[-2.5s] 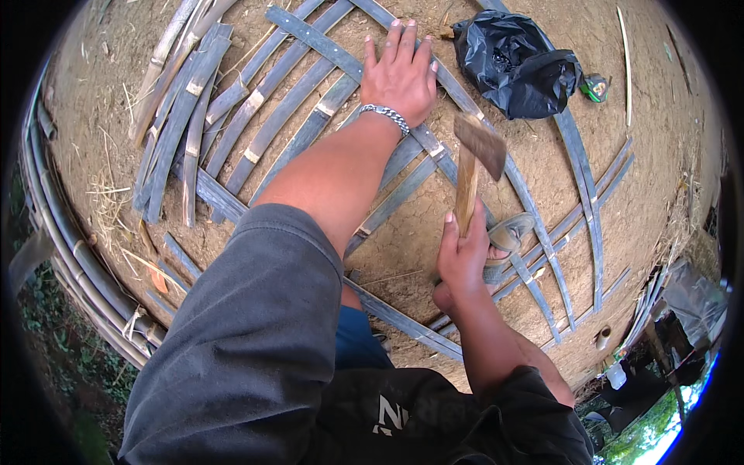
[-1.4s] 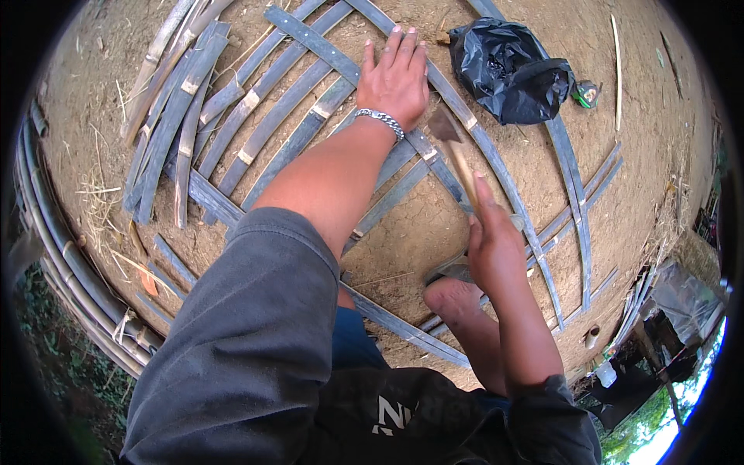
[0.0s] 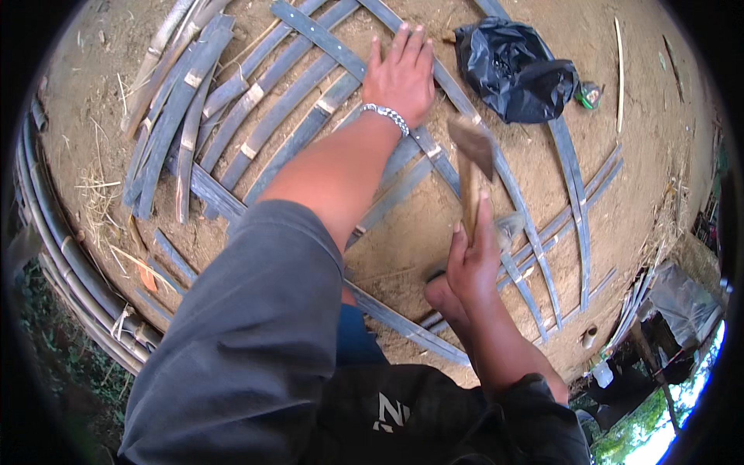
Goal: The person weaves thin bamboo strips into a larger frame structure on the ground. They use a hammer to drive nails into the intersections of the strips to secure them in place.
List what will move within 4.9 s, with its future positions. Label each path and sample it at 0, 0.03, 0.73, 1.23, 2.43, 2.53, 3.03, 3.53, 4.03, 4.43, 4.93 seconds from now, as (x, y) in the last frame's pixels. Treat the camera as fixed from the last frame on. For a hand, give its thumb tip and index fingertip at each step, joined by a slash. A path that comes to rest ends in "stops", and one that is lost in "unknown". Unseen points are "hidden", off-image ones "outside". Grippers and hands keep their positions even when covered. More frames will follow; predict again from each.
hatchet with wooden handle: (470, 171) (475, 176) (485, 123) (481, 124) (476, 120) (476, 118) (476, 119) (476, 121) (427, 172) (435, 176) (461, 189)
left hand: (429, 65)/(428, 41) (430, 67)/(429, 43) (390, 130)/(399, 122) (385, 139)/(388, 136) (407, 130)/(403, 123) (405, 129)/(400, 122) (410, 130)/(408, 124) (413, 133)/(412, 128) (413, 138)/(413, 134) stops
right hand: (460, 230)/(481, 193) (463, 228)/(488, 191) (443, 163)/(483, 149) (441, 164)/(479, 149) (437, 162)/(475, 147) (435, 163)/(474, 148) (438, 163)/(475, 147) (440, 161)/(477, 146) (420, 216)/(439, 188) (430, 220)/(447, 190) (439, 221)/(462, 193)

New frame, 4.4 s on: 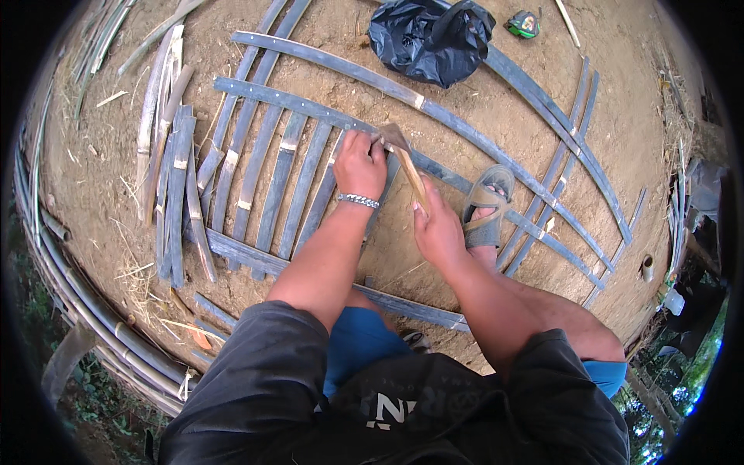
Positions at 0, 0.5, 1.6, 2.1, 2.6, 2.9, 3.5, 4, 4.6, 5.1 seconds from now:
hatchet with wooden handle: (407, 165) (431, 167) (418, 173) (461, 165) (409, 163) (473, 174) (490, 136) (430, 174) (447, 179) (408, 162)
left hand: (377, 143)/(375, 139) (379, 140)/(377, 140) (349, 67)/(324, 43) (351, 67)/(331, 45) (351, 66)/(333, 43) unknown
right hand: (419, 207)/(423, 173) (423, 204)/(433, 170) (418, 215)/(428, 184) (436, 208)/(454, 178) (422, 208)/(436, 182) (434, 207)/(448, 178) (445, 195)/(464, 160) (430, 207)/(437, 181) (428, 208)/(437, 184) (419, 208)/(425, 182)

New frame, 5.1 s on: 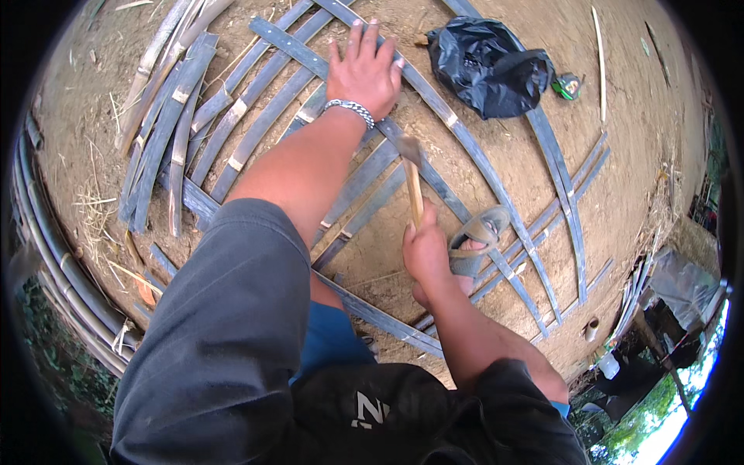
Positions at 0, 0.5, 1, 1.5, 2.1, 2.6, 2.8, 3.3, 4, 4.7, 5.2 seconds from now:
hatchet with wooden handle: (413, 177) (460, 107) (408, 110) (417, 110) (425, 105) (424, 111) (420, 113) (432, 116) (570, 256) (550, 255) (547, 251)
right hand: (410, 224)/(422, 200) (450, 165)/(461, 147) (408, 167)/(423, 145) (412, 166)/(429, 152) (411, 162)/(432, 143) (407, 165)/(429, 150) (407, 168)/(428, 153) (422, 175)/(440, 152) (536, 290)/(548, 281) (519, 295)/(529, 280) (517, 291)/(528, 277)

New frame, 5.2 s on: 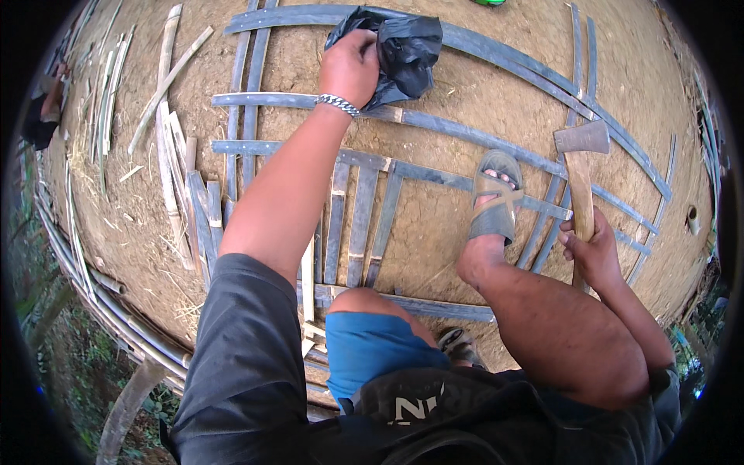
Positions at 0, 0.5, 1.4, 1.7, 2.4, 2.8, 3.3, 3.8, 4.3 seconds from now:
hatchet with wooden handle: (579, 174) (508, 118) (440, 185) (434, 191) (426, 195) (431, 188) (450, 200) (440, 194) (447, 195)
left hand: (374, 48)/(371, 44) (382, 172)/(377, 166) (401, 169)/(397, 167) (402, 169)/(397, 167) (400, 172)/(398, 167) (402, 172)/(398, 169) (405, 172)/(401, 170) (402, 172)/(398, 167) (358, 106)/(329, 83)
right hand: (564, 234)/(572, 213) (520, 198)/(524, 166) (412, 229)/(425, 220) (410, 234)/(422, 226) (437, 238)/(444, 210) (439, 233)/(447, 202) (441, 236)/(455, 207) stops

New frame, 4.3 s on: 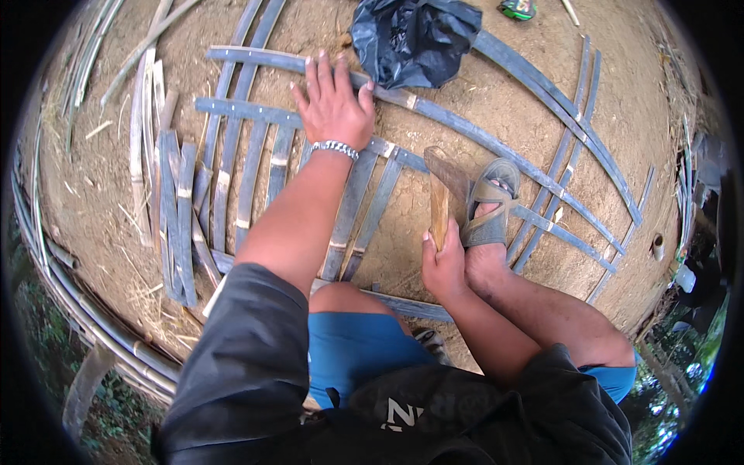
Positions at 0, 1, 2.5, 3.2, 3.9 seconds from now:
hatchet with wooden handle: (441, 194) (434, 192) (459, 210) (473, 79) (632, 258)
left hand: (366, 89)/(340, 59) (368, 87)/(349, 61) (368, 85)/(352, 64) (356, 89)/(337, 62) outside
right hand: (428, 237)/(442, 210) (436, 234)/(445, 209) (433, 233)/(442, 210) (449, 159)/(461, 137) (617, 282)/(621, 274)

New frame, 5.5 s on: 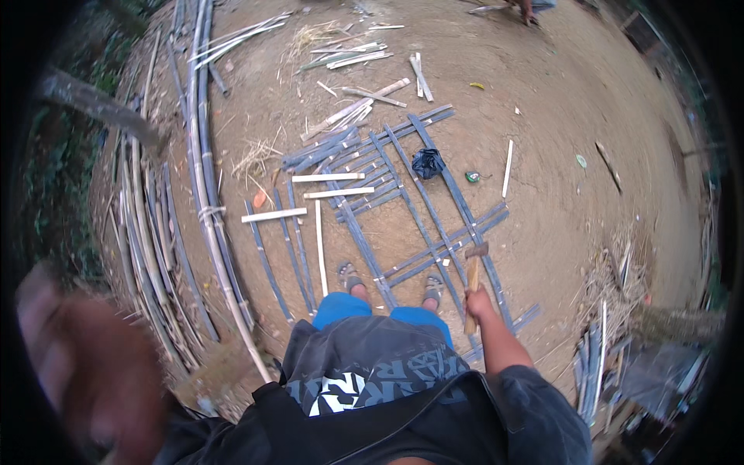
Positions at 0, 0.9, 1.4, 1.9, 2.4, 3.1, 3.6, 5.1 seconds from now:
hatchet with wooden handle: (474, 270) (500, 281) (478, 299) (457, 314) (449, 305) (435, 298) (433, 296) (466, 321)
right hand: (465, 291)/(468, 287) (503, 298)/(509, 298) (489, 317)/(495, 313) (458, 327)/(467, 325) (466, 331)/(462, 328) (456, 330)/(449, 328) (448, 329)/(442, 328) (477, 351)/(474, 342)

